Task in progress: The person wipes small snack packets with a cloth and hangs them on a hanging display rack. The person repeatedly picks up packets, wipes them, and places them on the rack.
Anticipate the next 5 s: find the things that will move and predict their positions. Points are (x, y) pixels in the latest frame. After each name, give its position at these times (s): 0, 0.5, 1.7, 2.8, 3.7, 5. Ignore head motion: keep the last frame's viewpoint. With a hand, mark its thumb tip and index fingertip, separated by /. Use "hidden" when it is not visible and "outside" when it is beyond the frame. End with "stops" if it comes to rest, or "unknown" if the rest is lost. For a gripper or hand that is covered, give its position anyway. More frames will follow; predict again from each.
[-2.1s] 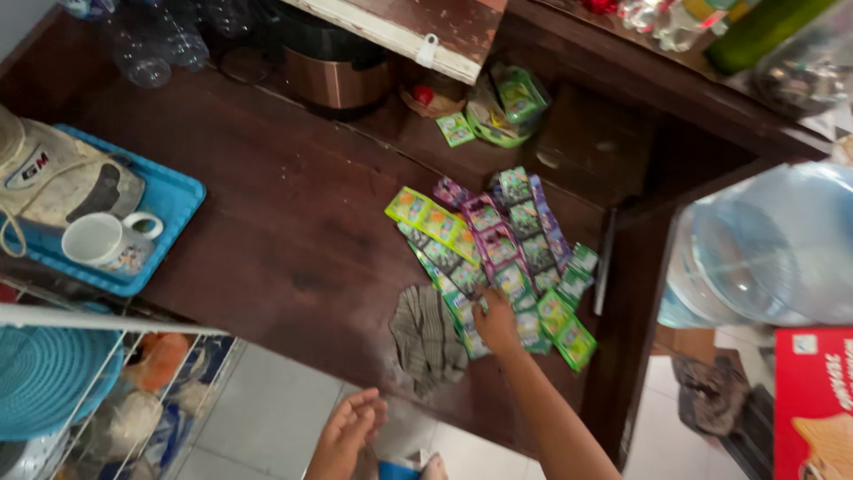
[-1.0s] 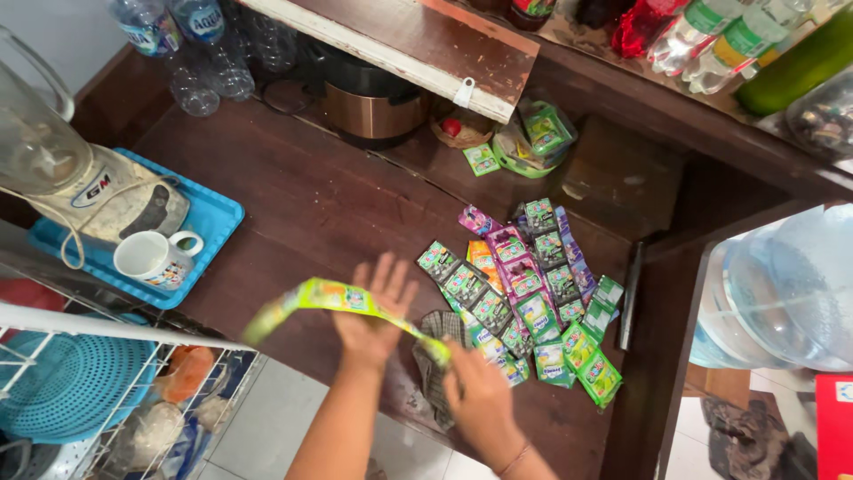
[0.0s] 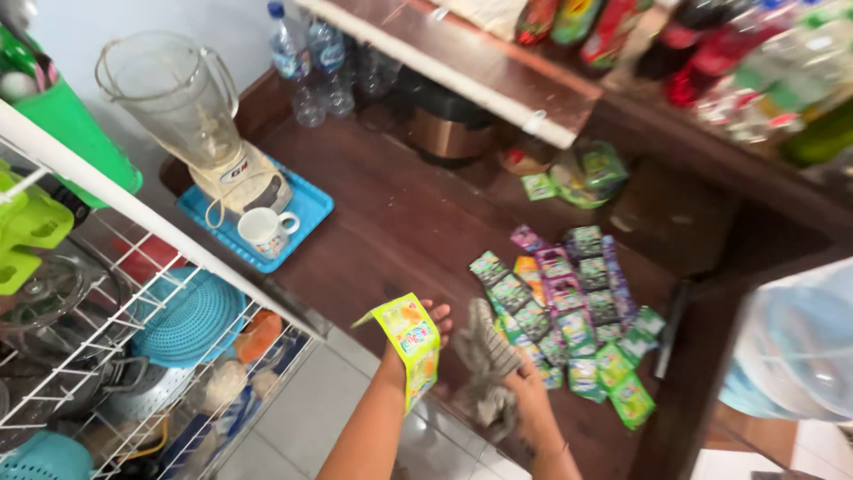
lime-green orange drink sachet strip: (412, 341) (522, 361) (602, 476) (588, 400) (532, 400) (535, 384)
grey checked cloth: (485, 367) (557, 448) outside outside outside (633, 454)
left hand: (411, 305)/(428, 305) (505, 357)/(516, 351) outside/(717, 431) (610, 396)/(732, 324) outside/(633, 429) (446, 410)/(572, 339)
right hand: (494, 370)/(489, 346) (576, 437)/(578, 382) outside outside/(681, 444) outside (631, 477)/(613, 405)

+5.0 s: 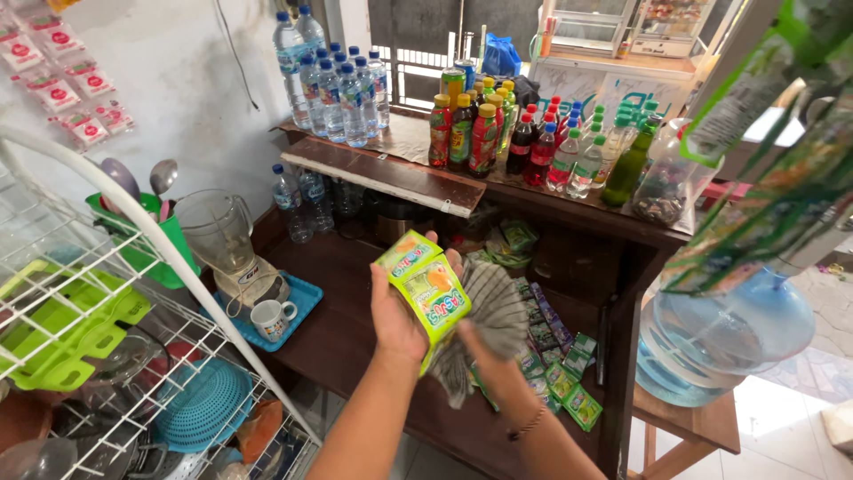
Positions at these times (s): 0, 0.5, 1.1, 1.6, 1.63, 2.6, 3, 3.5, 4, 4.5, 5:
lime-green orange drink sachet strip: (426, 287) (436, 287) (425, 277) (396, 304) (395, 307) (588, 337) outside outside outside outside outside
grey checked cloth: (485, 320) (483, 328) (472, 313) (471, 381) (472, 382) hidden hidden hidden hidden hidden hidden
left hand: (369, 261)/(416, 234) (419, 281)/(431, 263) (401, 286)/(440, 276) (368, 292)/(393, 277) (369, 292)/(393, 278) (549, 344)/(577, 317) (833, 459)/outside unknown
right hand: (475, 318)/(472, 299) (458, 327)/(481, 288) (439, 342)/(438, 305) (470, 344)/(468, 339) (469, 345)/(468, 342) (645, 343)/(652, 309) outside outside outside outside outside

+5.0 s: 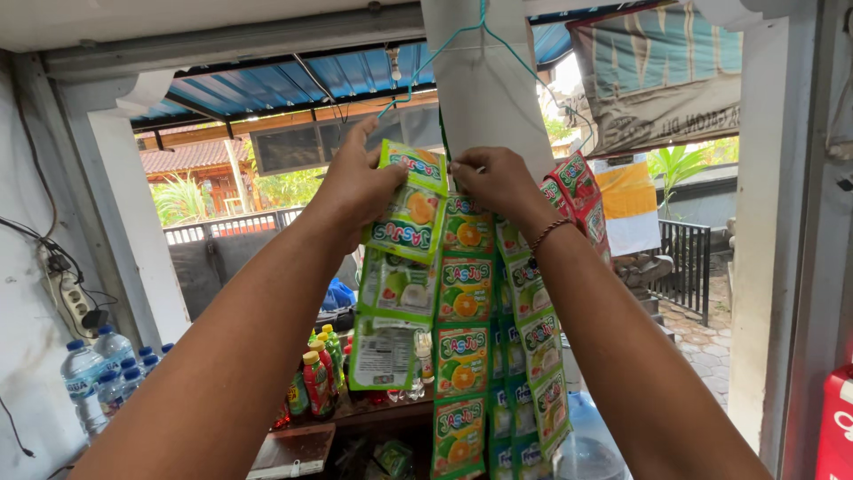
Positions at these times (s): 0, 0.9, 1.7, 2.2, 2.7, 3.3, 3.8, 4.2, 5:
lime-green orange drink sachet strip: (408, 200) (402, 240) (427, 235) (461, 244) hidden hidden hidden hidden hidden
left hand: (403, 169)/(372, 122) (384, 188)/(393, 154) (384, 196)/(387, 154) (354, 281)/(354, 234) unknown
right hand: (456, 166)/(455, 163) (432, 185)/(427, 183) (457, 189)/(456, 174) (445, 228)/(448, 205) (440, 469)/(428, 440) outside outside outside outside

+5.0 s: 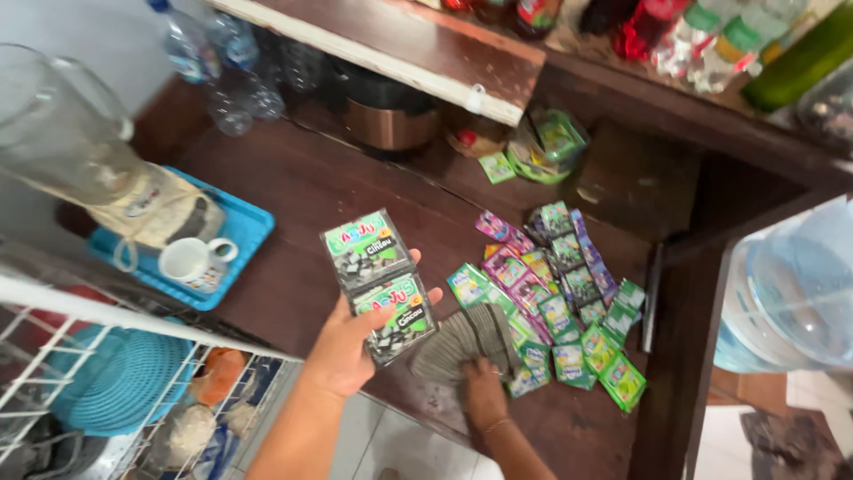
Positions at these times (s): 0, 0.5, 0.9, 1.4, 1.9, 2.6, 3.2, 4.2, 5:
grey checked cloth: (464, 344) (547, 321) (585, 376) (631, 466) outside outside outside outside outside
black and green drink sachet strip: (380, 285) (416, 370) (583, 471) (632, 474) outside outside outside outside outside
left hand: (388, 308)/(395, 250) (396, 321)/(453, 286) (539, 387)/(607, 348) (569, 341)/(642, 282) outside outside outside/(440, 429) outside outside/(606, 477)
right hand: (463, 390)/(461, 365) (560, 358)/(566, 334) (606, 441)/(622, 419) outside outside outside outside outside outside

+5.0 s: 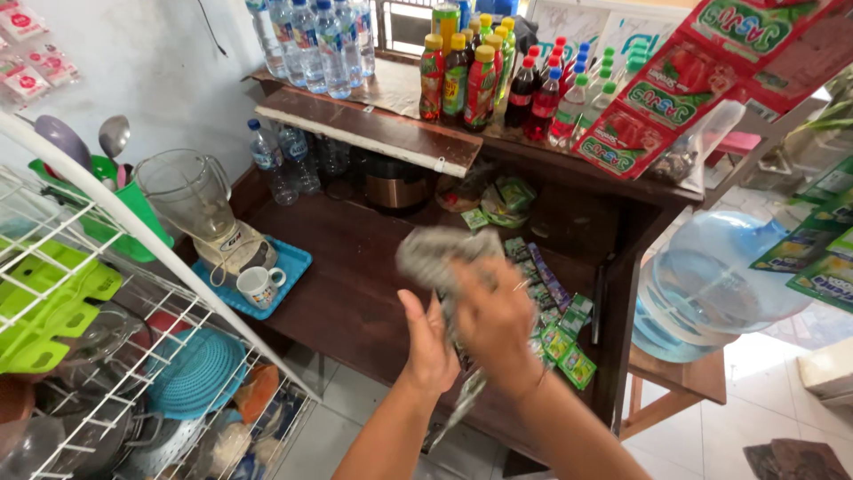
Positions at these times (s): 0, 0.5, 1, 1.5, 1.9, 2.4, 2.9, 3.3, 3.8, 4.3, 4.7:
grey checked cloth: (446, 264) (521, 283) (509, 287) (465, 278) (514, 278) (501, 324) (456, 296) (449, 324) (498, 297) (475, 237) (482, 235)
black and green drink sachet strip: (460, 367) (439, 300) (457, 264) (446, 302) (445, 324) (448, 279) (434, 295) (417, 283) (444, 276) (448, 277) (451, 280)
left hand: (397, 297)/(463, 270) (392, 263)/(441, 241) (418, 295)/(455, 246) (398, 294)/(454, 271) (415, 284)/(447, 272) (410, 292)/(458, 259) (407, 304)/(465, 280) (388, 298)/(458, 267) (390, 237)/(456, 220) (408, 259)/(463, 241) (418, 258)/(474, 243)
right hand: (461, 293)/(448, 263) (515, 289)/(518, 267) (490, 286)/(486, 271) (471, 320)/(458, 278) (511, 284)/(505, 266) (488, 318)/(487, 301) (460, 316)/(460, 288) (464, 337)/(460, 311) (490, 298)/(494, 270) (472, 277)/(470, 242) (474, 276)/(476, 246)

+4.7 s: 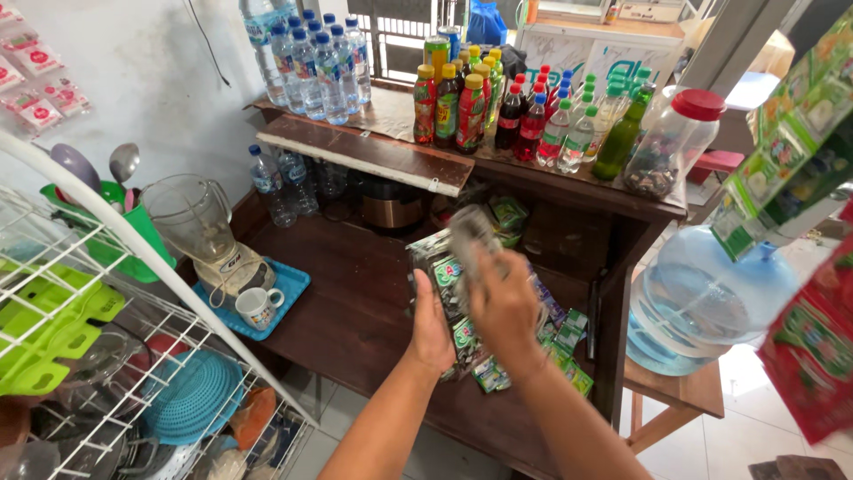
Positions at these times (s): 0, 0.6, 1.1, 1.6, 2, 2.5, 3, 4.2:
grey checked cloth: (475, 247) (485, 334) (473, 272) (460, 312) (490, 357) (470, 285) (488, 379) (505, 321)
black and green drink sachet strip: (446, 291) (437, 287) (448, 308) (435, 295) (450, 308) (445, 318) (413, 322) (689, 310)
left hand: (414, 270)/(467, 255) (390, 257)/(436, 233) (425, 289)/(468, 271) (415, 285)/(454, 262) (401, 277)/(456, 268) (437, 300)/(477, 294) (418, 291)/(434, 296) (655, 210)/(671, 211)
right hand: (468, 286)/(469, 257) (479, 318)/(477, 296) (474, 317)/(465, 280) (486, 328)/(478, 296) (485, 332)/(489, 306) (473, 329)/(472, 307) (491, 333)/(498, 322) (785, 369)/(791, 315)

